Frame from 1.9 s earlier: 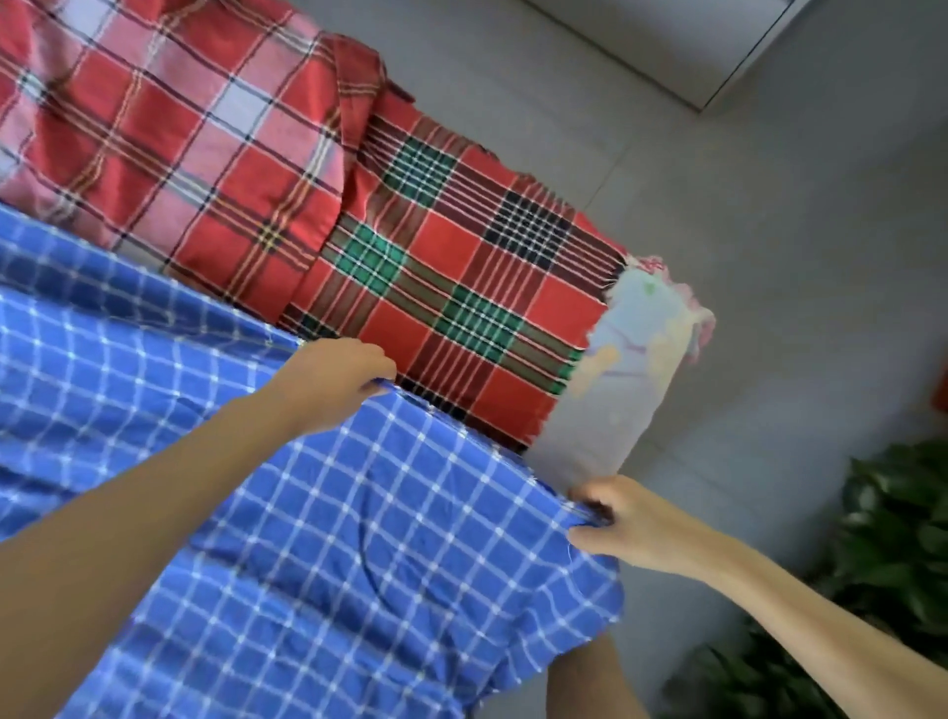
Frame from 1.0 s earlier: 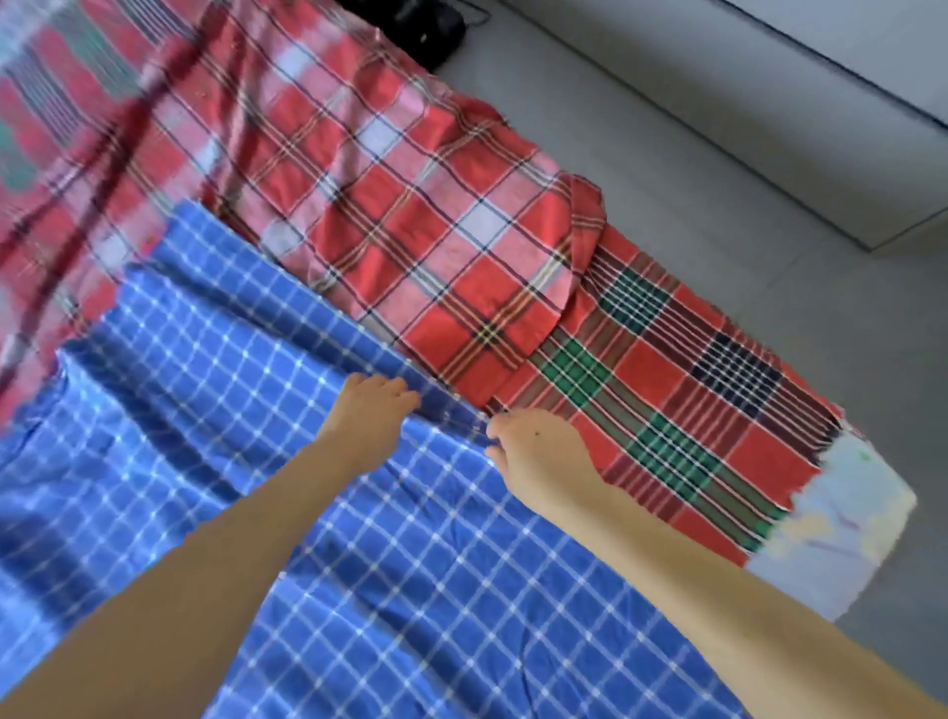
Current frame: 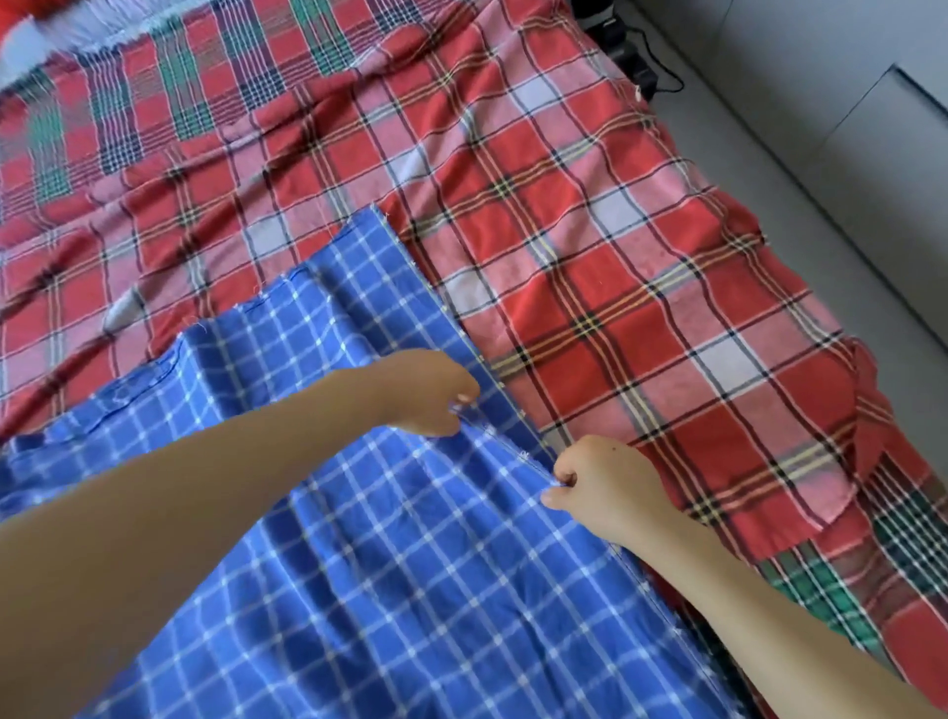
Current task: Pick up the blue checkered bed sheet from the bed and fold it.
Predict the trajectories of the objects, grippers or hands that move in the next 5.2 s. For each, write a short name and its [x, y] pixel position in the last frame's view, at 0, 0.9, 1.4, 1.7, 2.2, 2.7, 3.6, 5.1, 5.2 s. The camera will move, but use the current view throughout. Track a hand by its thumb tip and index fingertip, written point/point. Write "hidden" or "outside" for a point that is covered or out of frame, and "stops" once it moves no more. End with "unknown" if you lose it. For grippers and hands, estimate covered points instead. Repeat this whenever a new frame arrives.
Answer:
blue checkered bed sheet: [378, 541] [330, 487] [279, 504] [272, 489] [349, 412] [374, 448] outside hidden hidden
left hand: [453, 410]/[465, 399] [294, 376]/[267, 367] [339, 336]/[311, 343] [322, 323]/[289, 336] [341, 198]/[337, 191] [362, 240]/[342, 242] outside unknown
right hand: [541, 484]/[587, 487] [399, 346]/[403, 348] [449, 459]/[412, 457] [379, 397]/[395, 406] [439, 277]/[444, 287] [449, 293]/[452, 295] outside unknown

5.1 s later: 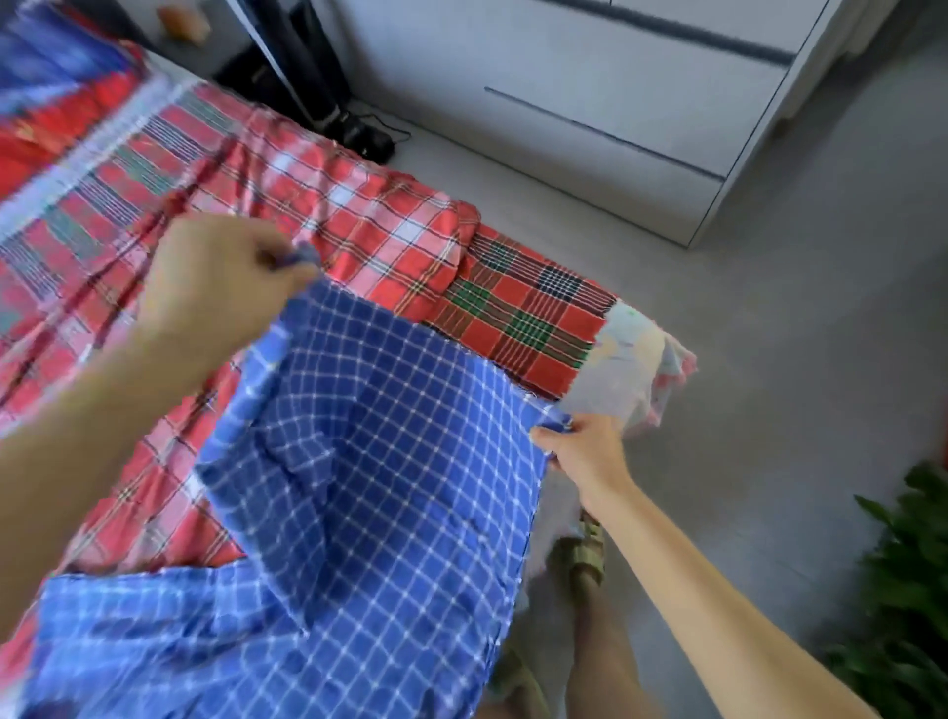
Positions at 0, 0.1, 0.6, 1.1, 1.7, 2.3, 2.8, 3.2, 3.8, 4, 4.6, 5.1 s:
blue checkered bed sheet: [363, 519] [337, 576] outside outside outside outside outside hidden hidden hidden hidden hidden
left hand: [321, 252]/[289, 268] [367, 353]/[337, 379] [305, 492]/[279, 543] [259, 548]/[258, 594] [93, 541]/[120, 559] [188, 639]/[162, 627] outside unknown
right hand: [530, 433]/[545, 435] [478, 445]/[494, 448] [338, 507]/[340, 543] [250, 605]/[222, 624] [340, 549]/[351, 521] [133, 635]/[147, 597] [213, 471]/[208, 523] outside/[34, 204] unknown

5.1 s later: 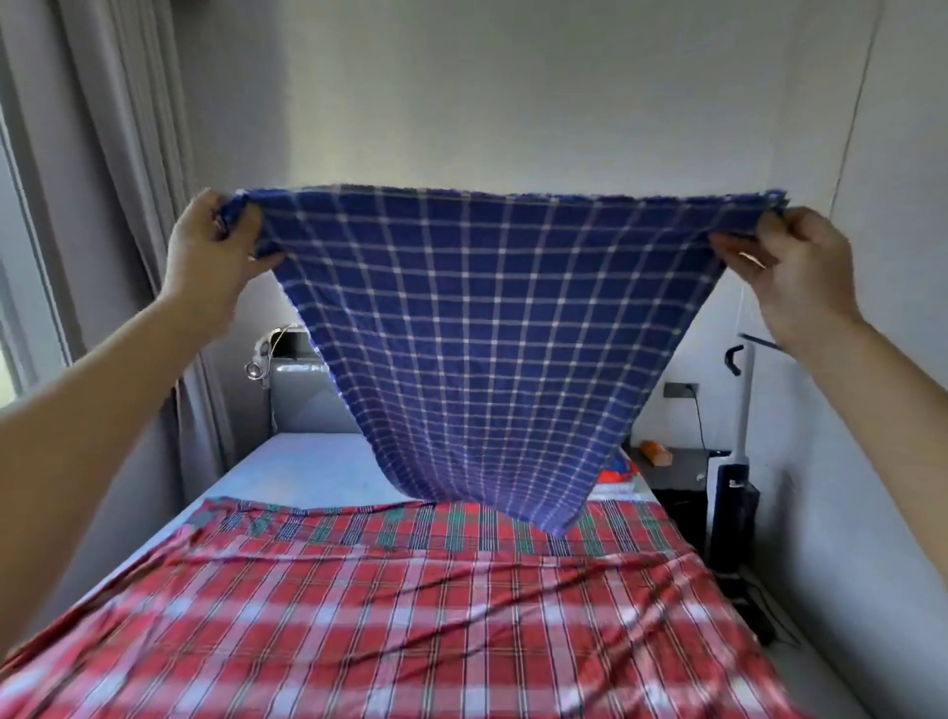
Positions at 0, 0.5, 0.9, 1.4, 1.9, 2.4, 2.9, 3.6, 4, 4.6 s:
blue checkered bed sheet: [489, 341] outside outside hidden outside outside outside outside outside outside
left hand: [255, 215]/[247, 216] outside outside unknown
right hand: [753, 220]/[748, 224] outside outside unknown

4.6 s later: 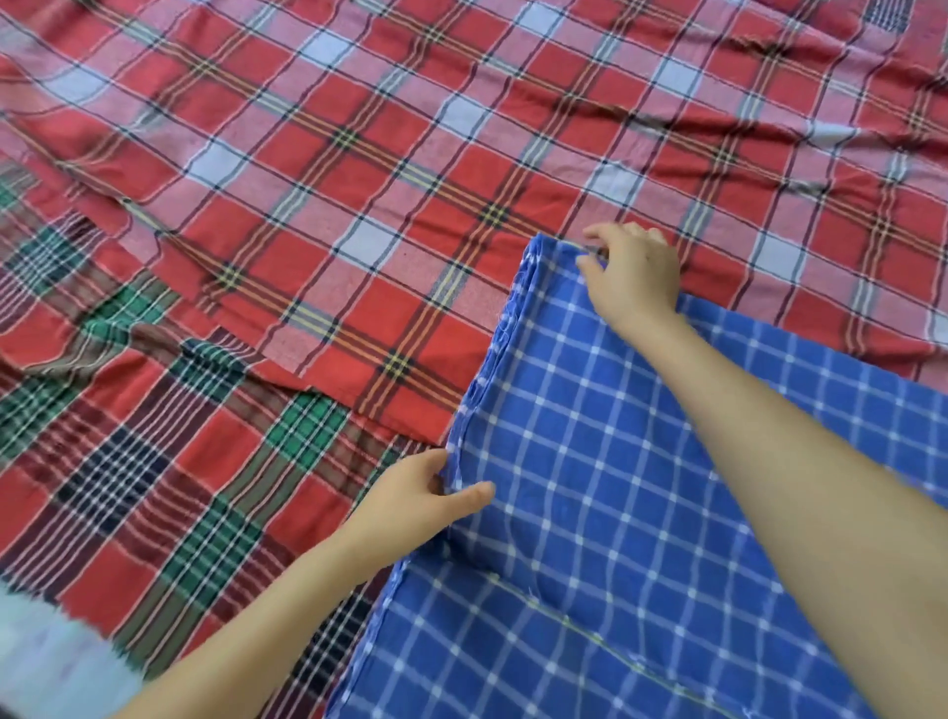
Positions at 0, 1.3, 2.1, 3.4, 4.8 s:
blue checkered bed sheet: [637, 511] outside [686, 523] [777, 609] [696, 598]
left hand: [495, 477]/[463, 490] [410, 665]/[399, 670] [540, 218]/[531, 230] [419, 605]/[424, 613] [425, 474]/[393, 482]
right hand: [584, 247]/[585, 231] outside outside outside outside

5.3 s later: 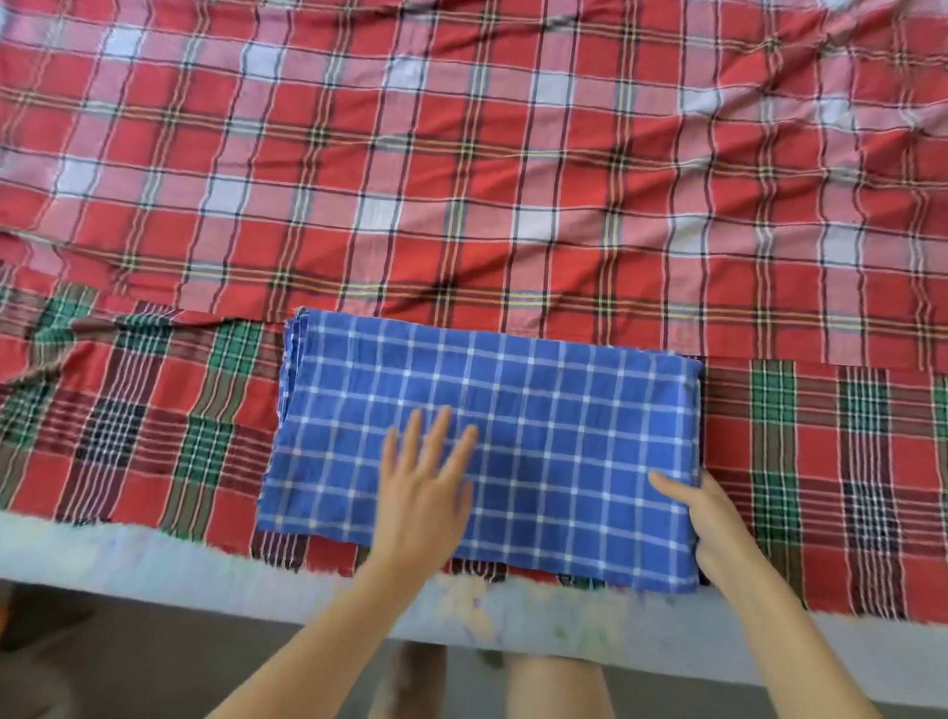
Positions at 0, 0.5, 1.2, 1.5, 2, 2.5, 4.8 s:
blue checkered bed sheet: [489, 449] [423, 425] [432, 435] [346, 428] [347, 417] [381, 488] outside
red, pink and white plaid bed sheet: [481, 178] [481, 178] [481, 178] [481, 178] [481, 178] [481, 178] [7, 48]
left hand: [467, 483]/[464, 430] [399, 426]/[415, 424] [398, 490]/[380, 458] [236, 487]/[279, 479] [234, 493]/[241, 532] [239, 538]/[252, 566] outside
right hand: [631, 462]/[649, 455] [440, 454]/[490, 364] [480, 403]/[515, 370] [274, 360]/[359, 308] [323, 384]/[396, 355] [371, 506]/[419, 495] outside

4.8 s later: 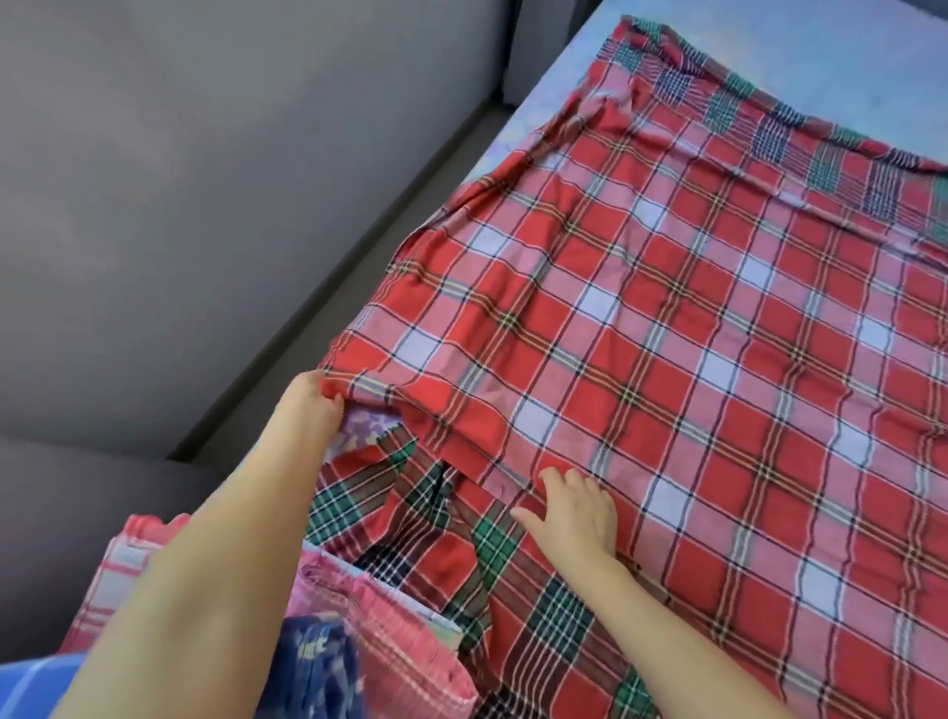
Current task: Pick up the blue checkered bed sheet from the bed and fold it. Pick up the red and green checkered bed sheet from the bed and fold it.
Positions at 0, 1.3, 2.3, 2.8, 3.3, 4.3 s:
red, pink and white plaid bed sheet: [681, 385] outside outside outside outside outside

